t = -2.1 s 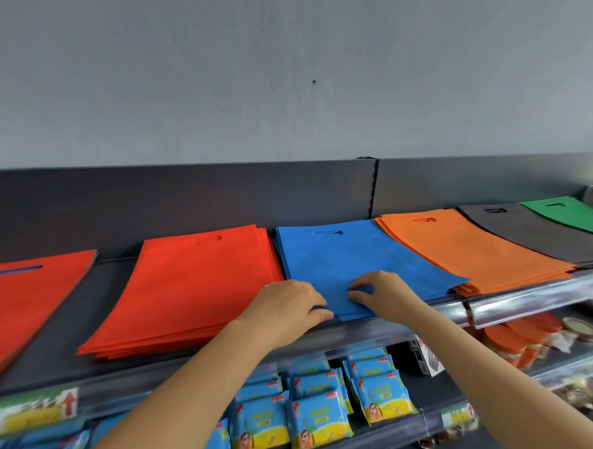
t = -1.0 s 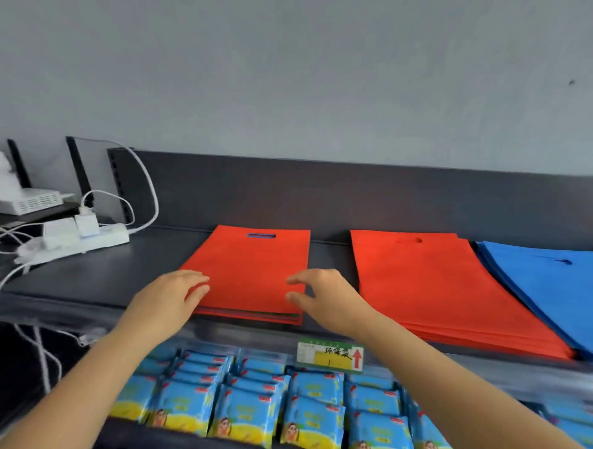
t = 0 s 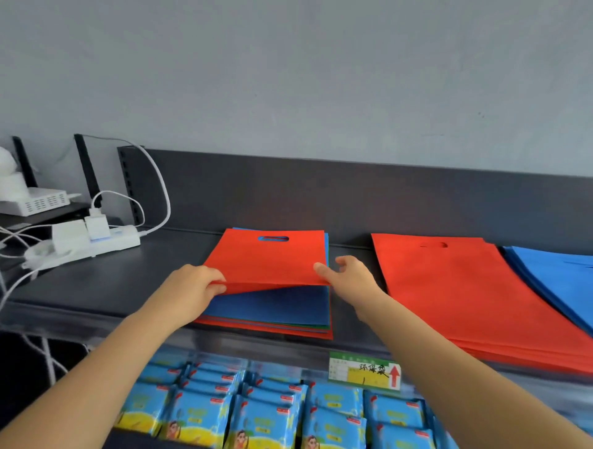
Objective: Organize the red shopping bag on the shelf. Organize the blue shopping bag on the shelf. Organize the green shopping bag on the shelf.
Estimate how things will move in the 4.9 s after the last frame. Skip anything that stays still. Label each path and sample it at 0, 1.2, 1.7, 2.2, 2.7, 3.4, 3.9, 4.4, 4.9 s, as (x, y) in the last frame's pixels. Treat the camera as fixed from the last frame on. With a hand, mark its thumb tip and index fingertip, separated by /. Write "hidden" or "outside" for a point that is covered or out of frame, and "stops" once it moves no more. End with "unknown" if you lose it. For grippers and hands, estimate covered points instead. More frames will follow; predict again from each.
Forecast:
red shopping bag: (269, 261) (458, 291) stops
blue shopping bag: (273, 305) (273, 305) (273, 305) (266, 269) (281, 263) (537, 262) outside (578, 290) (578, 290)
left hand: (224, 283)/(227, 283) (474, 333)/(455, 310) (260, 290)/(262, 278) (239, 308)/(231, 300) (244, 287)/(257, 275) (531, 328)/(566, 315) outside outside (282, 310)/(278, 298)
right hand: (313, 264)/(331, 260) (544, 317)/(530, 292) (331, 303)/(328, 283) (300, 288)/(310, 294) (323, 280)/(325, 271) outside outside outside (370, 315)/(358, 298)

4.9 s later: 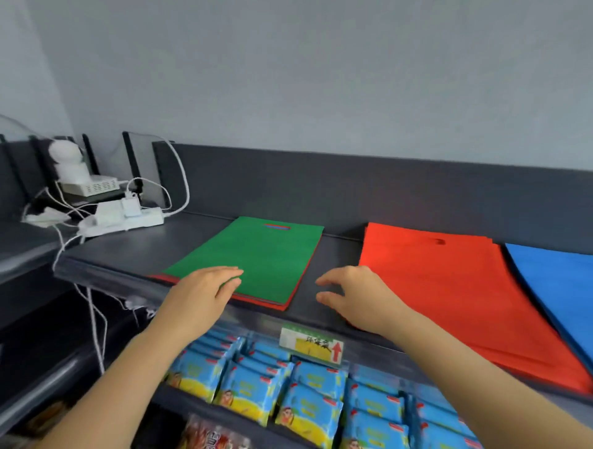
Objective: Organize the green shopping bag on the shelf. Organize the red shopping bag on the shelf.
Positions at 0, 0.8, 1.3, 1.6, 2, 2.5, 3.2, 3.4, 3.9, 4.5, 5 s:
green shopping bag: (255, 257) (246, 247) (258, 246) (353, 247) outside outside outside outside hidden hidden hidden
left hand: (240, 280)/(242, 271) (214, 266)/(207, 278) (227, 260)/(235, 253) (291, 280)/(309, 264) (576, 376)/outside outside outside outside unknown
right hand: (316, 293)/(313, 279) (272, 265)/(284, 273) (285, 258)/(299, 266) (380, 247)/(384, 233) outside outside outside unknown

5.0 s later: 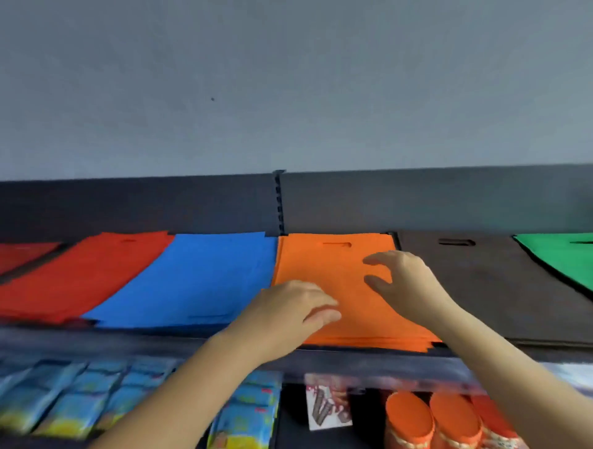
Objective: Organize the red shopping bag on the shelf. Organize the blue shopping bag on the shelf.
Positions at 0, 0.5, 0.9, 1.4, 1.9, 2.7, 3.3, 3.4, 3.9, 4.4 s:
red shopping bag: (20, 256) (20, 256) (20, 256) (20, 256) outside (17, 241) (69, 279) stops
left hand: (341, 310)/(342, 300) outside outside outside outside outside outside/(23, 293) outside/(6, 280) outside outside
right hand: (365, 275)/(361, 255) (61, 313)/(72, 292) outside outside outside outside (74, 291)/(94, 270) (48, 279)/(65, 259) outside outside

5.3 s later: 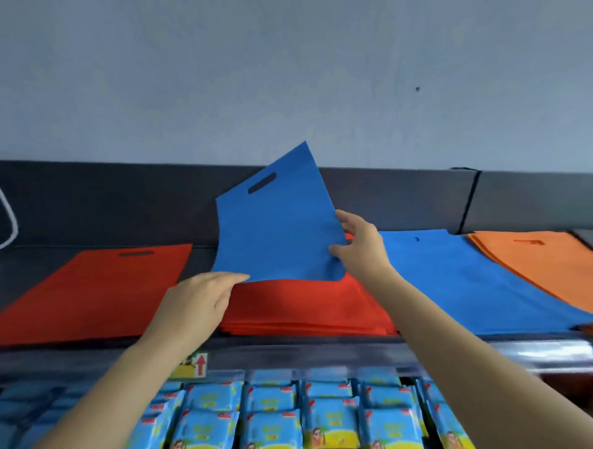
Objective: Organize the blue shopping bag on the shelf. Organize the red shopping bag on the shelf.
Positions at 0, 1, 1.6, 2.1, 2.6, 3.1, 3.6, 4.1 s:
blue shopping bag: (278, 227) (405, 265) stops
red shopping bag: (97, 292) (97, 292) (97, 292) (94, 290) (73, 279) (215, 232) (295, 267) (290, 273)
left hand: (225, 290)/(247, 277) (443, 312)/(440, 300) (61, 319)/(70, 304) (55, 324)/(61, 309) (79, 328)/(70, 291) (182, 273)/(190, 268) (280, 306)/(277, 310) (274, 291)/(278, 287)
right hand: (337, 249)/(332, 212) (463, 268)/(455, 256) (176, 299)/(175, 281) (139, 305)/(160, 292) (127, 250)/(123, 247) (286, 232)/(274, 222) (373, 296)/(358, 285) (312, 294)/(311, 277)

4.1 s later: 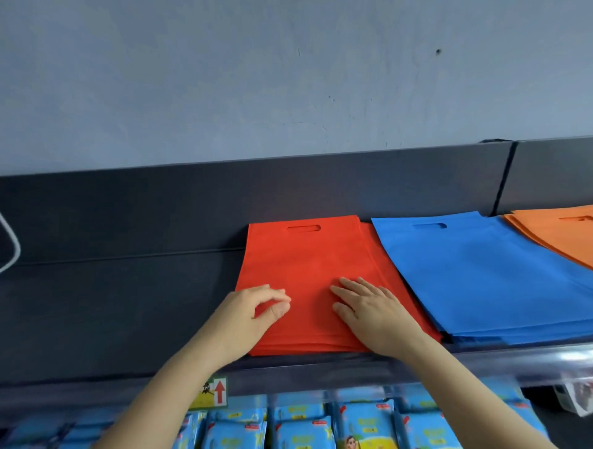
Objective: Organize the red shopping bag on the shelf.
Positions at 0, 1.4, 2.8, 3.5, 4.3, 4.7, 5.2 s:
red shopping bag: (306, 280) (294, 270) (249, 222) (246, 201) (241, 209) (247, 288) (247, 293)
stack of red shopping bags: (320, 289) (301, 279) (255, 219) (248, 197) (242, 210) (248, 290) (248, 295)
left hand: (290, 302)/(293, 296) (269, 283)/(258, 264) (195, 219)/(169, 187) (184, 186)/(161, 167) (190, 196)/(175, 191) (206, 263)/(195, 261) (238, 296)/(235, 280)
right hand: (333, 300)/(330, 279) (337, 291)/(350, 266) (292, 227)/(297, 200) (291, 186)/(292, 172) (278, 197)/(282, 194) (273, 264)/(292, 263) (289, 270)/(301, 268)

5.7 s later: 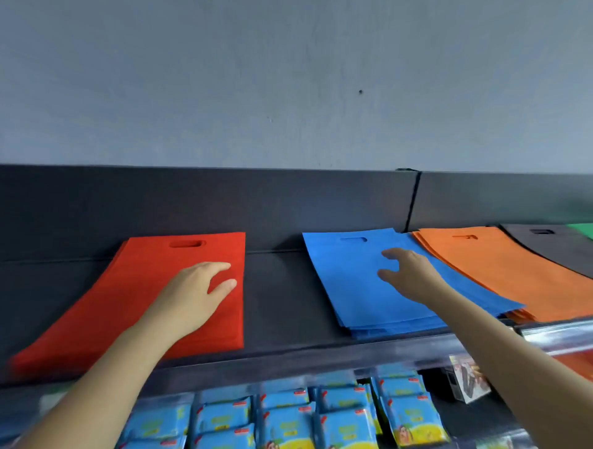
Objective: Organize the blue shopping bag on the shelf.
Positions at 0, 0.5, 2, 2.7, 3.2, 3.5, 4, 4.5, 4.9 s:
blue shopping bag: (371, 280) (378, 278) (353, 237) (379, 214) (372, 194) (368, 219) (369, 204) (356, 228) (336, 288)
stack of blue shopping bags: (389, 283) (386, 283) (352, 243) (370, 216) (365, 194) (361, 215) (362, 206) (350, 230) (333, 292)
left hand: (234, 279)/(230, 261) (352, 270)/(315, 281) (331, 246)/(307, 210) (333, 225)/(314, 193) (327, 200)/(310, 182) (322, 191)/(300, 172) (325, 184)/(309, 170) (320, 210)/(301, 206) (298, 275)/(269, 270)
right hand: (380, 267)/(385, 248) (417, 286)/(408, 271) (396, 236)/(391, 233) (411, 213)/(403, 196) (410, 196)/(402, 180) (407, 197)/(399, 187) (403, 198)/(397, 189) (389, 209)/(386, 206) (378, 280)/(379, 278)

